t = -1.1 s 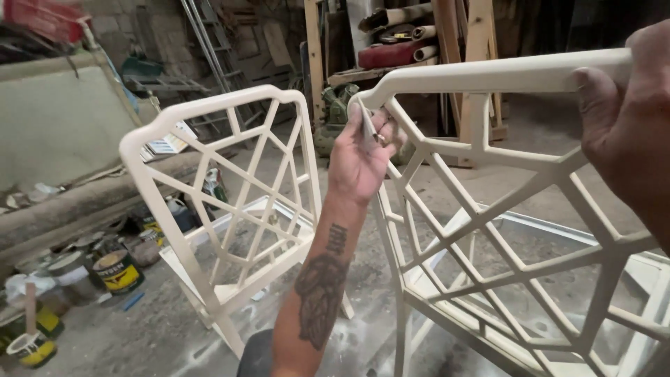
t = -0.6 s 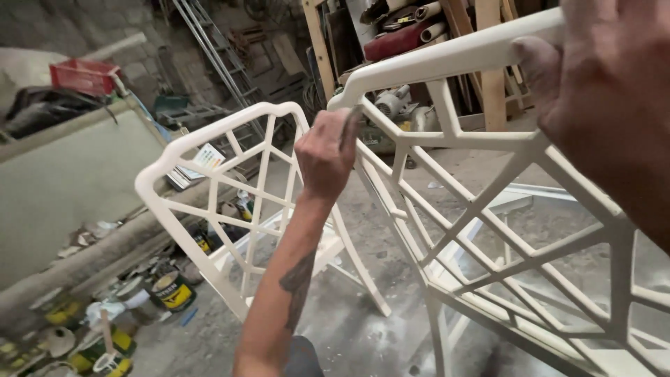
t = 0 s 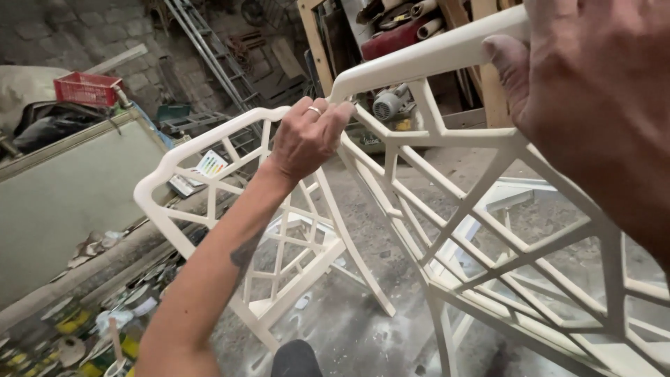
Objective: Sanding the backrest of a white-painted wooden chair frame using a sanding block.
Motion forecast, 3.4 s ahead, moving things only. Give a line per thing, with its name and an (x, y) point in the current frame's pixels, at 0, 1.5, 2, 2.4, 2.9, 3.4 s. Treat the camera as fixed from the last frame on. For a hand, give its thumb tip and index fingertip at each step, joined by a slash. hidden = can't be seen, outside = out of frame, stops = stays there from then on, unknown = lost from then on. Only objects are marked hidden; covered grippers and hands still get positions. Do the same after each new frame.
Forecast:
white lattice-back wooden chair frame: (497, 225) (487, 221) (464, 211) (429, 215) (455, 206) (441, 202)
small gray sanding block: (337, 117) hidden (397, 182) (386, 183) (406, 188) (395, 185)
left hand: (342, 104)/(345, 112) (357, 151)/(368, 110) (407, 184)/(395, 144) (398, 184)/(398, 162) (408, 193)/(415, 160) (399, 180)/(404, 158)
right hand: (491, 36)/outside (509, 29)/(556, 10) (581, 4)/(637, 42) unknown

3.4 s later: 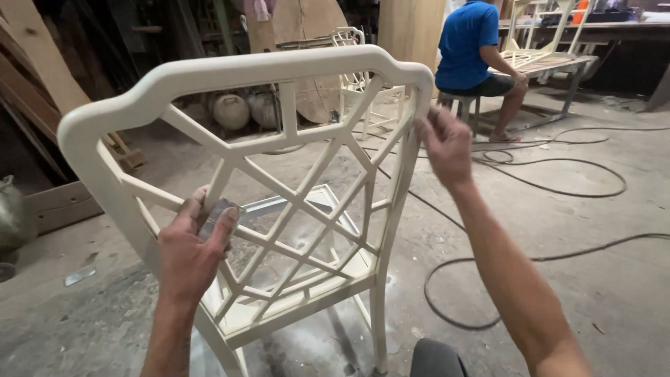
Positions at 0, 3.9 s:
white lattice-back wooden chair frame: (288, 209) (265, 202)
small gray sanding block: (219, 220) (404, 85)
left hand: (235, 208)/(209, 188) (258, 20)/(235, 80)
right hand: (414, 120)/(415, 109) (393, 73)/(399, 77)

